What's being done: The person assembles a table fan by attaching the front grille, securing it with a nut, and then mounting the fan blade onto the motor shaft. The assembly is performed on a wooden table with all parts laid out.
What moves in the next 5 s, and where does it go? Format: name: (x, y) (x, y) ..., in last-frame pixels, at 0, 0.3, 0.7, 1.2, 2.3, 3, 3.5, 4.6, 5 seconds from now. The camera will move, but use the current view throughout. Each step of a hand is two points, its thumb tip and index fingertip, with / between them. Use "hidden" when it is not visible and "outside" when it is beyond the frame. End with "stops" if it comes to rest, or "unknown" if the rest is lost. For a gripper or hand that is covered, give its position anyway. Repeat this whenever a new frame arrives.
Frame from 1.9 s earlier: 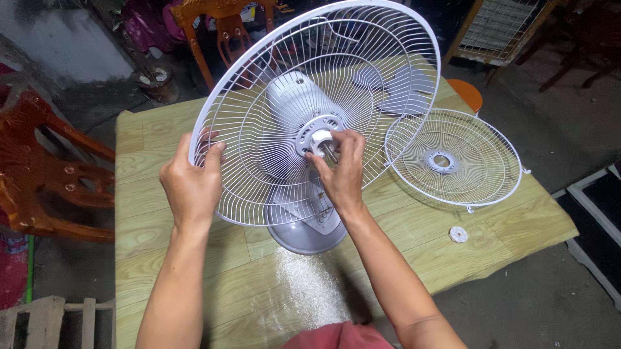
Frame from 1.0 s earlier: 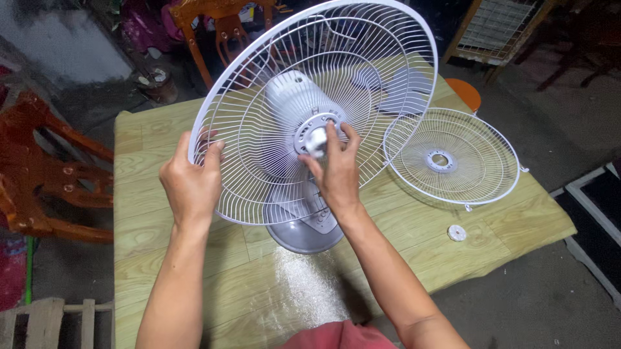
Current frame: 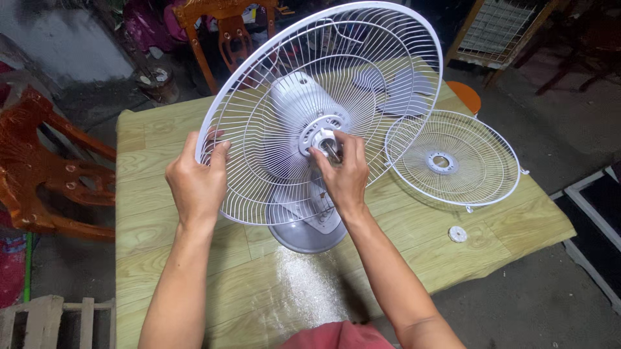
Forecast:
right hand: (312, 152)/(335, 135) (315, 153)/(336, 131) (317, 157)/(331, 129) (311, 155)/(332, 129) (316, 159)/(330, 132) (331, 160)/(323, 137) (316, 160)/(338, 133) (315, 152)/(340, 120) (311, 154)/(336, 131)

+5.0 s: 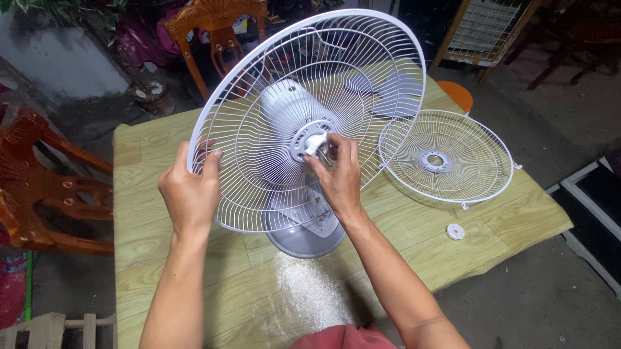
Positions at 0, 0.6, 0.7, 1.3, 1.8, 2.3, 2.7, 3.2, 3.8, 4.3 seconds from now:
white plastic grille lock nut: (315, 145) (316, 145) (314, 144) (318, 144) (333, 160) (313, 144) stops
right hand: (305, 158)/(327, 134) (309, 158)/(327, 135) (308, 158)/(325, 135) (314, 160)/(328, 133) (331, 175)/(342, 145) (312, 160)/(324, 132) (314, 161)/(323, 132) (314, 160)/(320, 134) (336, 146)/(309, 143) (307, 159)/(326, 133)

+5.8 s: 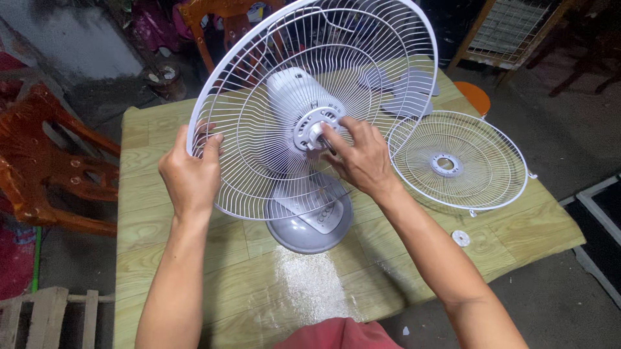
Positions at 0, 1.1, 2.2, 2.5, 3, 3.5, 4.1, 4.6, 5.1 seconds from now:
right hand: (323, 157)/(327, 126) (310, 151)/(319, 124) (319, 161)/(305, 142) (311, 155)/(330, 124) (316, 163)/(306, 146) (307, 166)/(321, 131) (309, 153)/(333, 128) (318, 156)/(312, 136) (318, 161)/(303, 142)

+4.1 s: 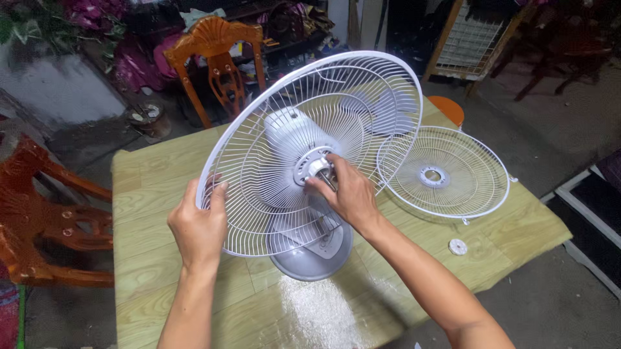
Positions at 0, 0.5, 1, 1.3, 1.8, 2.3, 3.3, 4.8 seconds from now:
right hand: (310, 184)/(330, 158) (319, 186)/(311, 168) (320, 190)/(304, 175) (313, 186)/(316, 169) (321, 192)/(307, 175) (315, 190)/(330, 162) (307, 184)/(331, 158) (323, 189)/(305, 177)

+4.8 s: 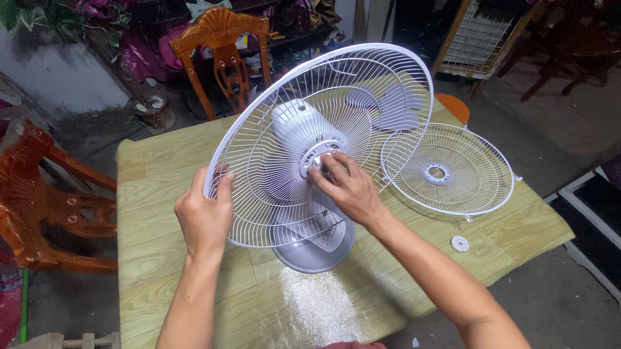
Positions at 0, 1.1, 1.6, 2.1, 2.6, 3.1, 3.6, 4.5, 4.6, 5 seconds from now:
right hand: (328, 182)/(311, 169) (317, 183)/(318, 166) (316, 181)/(333, 154) (332, 182)/(315, 173) (316, 174)/(334, 157) (329, 185)/(312, 173) (317, 181)/(326, 159) (314, 180)/(327, 160) (313, 178)/(328, 163) (322, 162)/(339, 165)

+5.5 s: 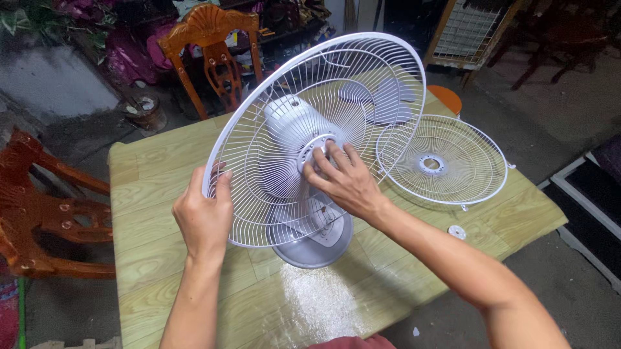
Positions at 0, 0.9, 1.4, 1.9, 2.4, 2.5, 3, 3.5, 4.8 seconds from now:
left hand: (227, 173)/(218, 165) (226, 174)/(217, 164) (227, 174)/(217, 166) (226, 173)/(216, 165) (228, 173)/(218, 165) (227, 174)/(217, 165) (227, 173)/(216, 163) (228, 173)/(218, 164) (241, 207)/(233, 201)
right hand: (318, 177)/(307, 163) (334, 148)/(349, 141) (320, 171)/(309, 158) (329, 147)/(334, 155) (323, 181)/(304, 167) (323, 178)/(305, 164) (317, 178)/(341, 166) (313, 170)/(327, 143) (316, 170)/(313, 155)

